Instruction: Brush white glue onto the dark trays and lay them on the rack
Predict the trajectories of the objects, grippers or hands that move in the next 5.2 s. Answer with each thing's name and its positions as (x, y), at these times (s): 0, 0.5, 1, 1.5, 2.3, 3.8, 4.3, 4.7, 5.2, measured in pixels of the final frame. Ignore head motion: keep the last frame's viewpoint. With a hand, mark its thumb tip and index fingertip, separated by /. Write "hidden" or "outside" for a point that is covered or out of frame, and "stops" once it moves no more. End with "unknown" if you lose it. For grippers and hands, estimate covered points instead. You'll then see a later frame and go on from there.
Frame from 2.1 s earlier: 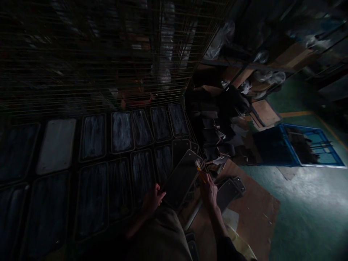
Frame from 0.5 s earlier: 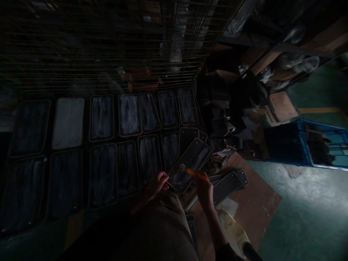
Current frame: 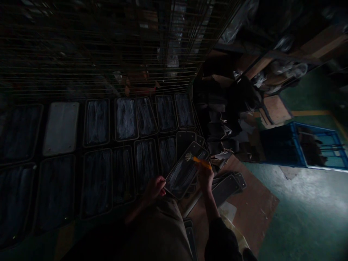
orange-handled glue brush: (200, 162) (195, 161) (208, 161) (185, 189) (186, 197) (228, 169) (232, 188) (235, 204) (239, 222)
dark rectangular tray: (185, 170) (186, 170) (186, 170) (187, 168) (187, 169) (192, 174) (168, 127) (152, 116) (152, 116)
left hand: (167, 181)/(165, 183) (167, 181)/(165, 183) (167, 181)/(164, 183) (167, 182)/(165, 183) (169, 183)/(165, 184) (172, 186)/(176, 176) (155, 138)/(156, 129) (145, 131)/(144, 127) (157, 149)/(154, 147)
right hand: (201, 163)/(200, 160) (196, 166)/(191, 160) (208, 164)/(205, 159) (189, 200)/(183, 196) (191, 208)/(185, 205) (228, 177)/(228, 169) unknown

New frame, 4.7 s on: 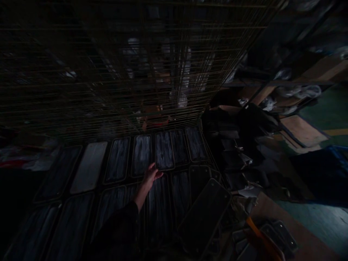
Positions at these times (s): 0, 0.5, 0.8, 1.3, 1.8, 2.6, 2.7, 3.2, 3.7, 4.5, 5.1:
orange-handled glue brush: outside outside outside outside outside outside outside outside (236, 222) (212, 242) (215, 206)
dark rectangular tray: (204, 216) (204, 216) (204, 216) (205, 217) (206, 217) (208, 220) (208, 220) (207, 220) (201, 212) stops
left hand: (159, 168)/(157, 163) (170, 188)/(167, 185) (190, 243)/(181, 232) (191, 246)/(181, 239) (192, 246)/(182, 238) (196, 249)/(184, 240) (196, 249)/(185, 240) (193, 242)/(184, 231) (186, 235)/(178, 229) (185, 234)/(179, 230) (181, 233)/(179, 231)

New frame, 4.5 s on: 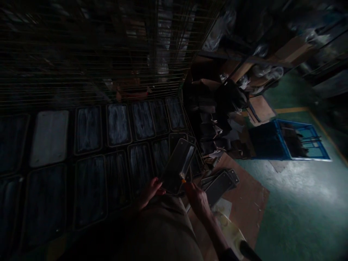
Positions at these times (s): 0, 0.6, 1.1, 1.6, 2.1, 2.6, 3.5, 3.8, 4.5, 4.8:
orange-handled glue brush: (184, 182) (188, 159) (178, 164) (177, 180) (192, 152) (195, 154) (178, 196) (173, 191) (209, 164) (205, 163)
dark rectangular tray: (178, 166) (178, 166) (177, 165) (178, 165) (176, 167) (177, 166) (178, 165) (178, 164) (169, 171) (125, 177)
left hand: (164, 182)/(160, 181) (162, 182)/(160, 182) (160, 181)/(160, 181) (160, 181)/(160, 181) (160, 181)/(159, 180) (160, 181)/(159, 180) (161, 181)/(160, 182) (161, 181)/(161, 183) (147, 191)/(150, 183) (110, 206)/(113, 199)
right hand: (188, 189)/(185, 188) (187, 164)/(185, 162) (180, 169)/(176, 166) (181, 183)/(179, 181) (192, 158)/(190, 154) (195, 158)/(194, 156) (183, 203)/(180, 201) (175, 195)/(173, 191) (208, 166)/(211, 165) (203, 165)/(207, 163)

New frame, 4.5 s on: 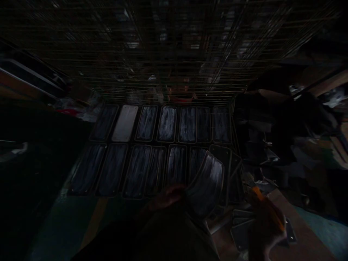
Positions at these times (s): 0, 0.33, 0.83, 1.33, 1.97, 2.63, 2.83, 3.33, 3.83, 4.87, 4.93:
orange-handled glue brush: (264, 201) (257, 197) (246, 194) (242, 176) (249, 185) (243, 174) (241, 166) (227, 191) (215, 202) (216, 194) (215, 200)
dark rectangular tray: (206, 185) (162, 171) stops
left hand: (183, 196)/(186, 189) (150, 193)/(151, 187) unknown
right hand: (263, 203)/(266, 203) (254, 199)/(259, 198) (246, 197)/(247, 192) (243, 184)/(242, 179) (251, 193)/(250, 187) (246, 181)/(242, 175) (243, 174)/(238, 167) (233, 202)/(227, 196) (220, 206)/(215, 201) (221, 201)/(215, 195) (220, 206)/(215, 200)

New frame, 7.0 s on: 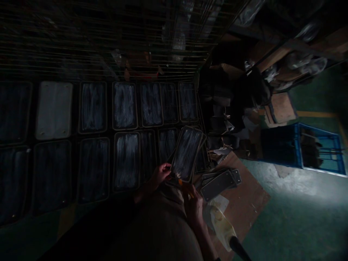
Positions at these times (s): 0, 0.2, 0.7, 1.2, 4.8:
orange-handled glue brush: (181, 183) (184, 179) (197, 150) (222, 148) (221, 224)
right hand: (186, 190)/(183, 185) (189, 180)/(187, 178) (198, 149)/(195, 148) (220, 150)/(221, 147) (221, 225)/(220, 219)

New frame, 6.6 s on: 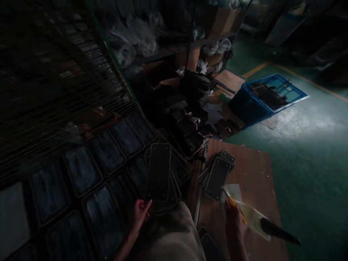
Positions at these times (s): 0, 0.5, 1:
orange-handled glue brush: (233, 203) (172, 162) (164, 160)
right hand: (235, 204)/(235, 202) (173, 166)/(172, 161) (169, 167)/(164, 163)

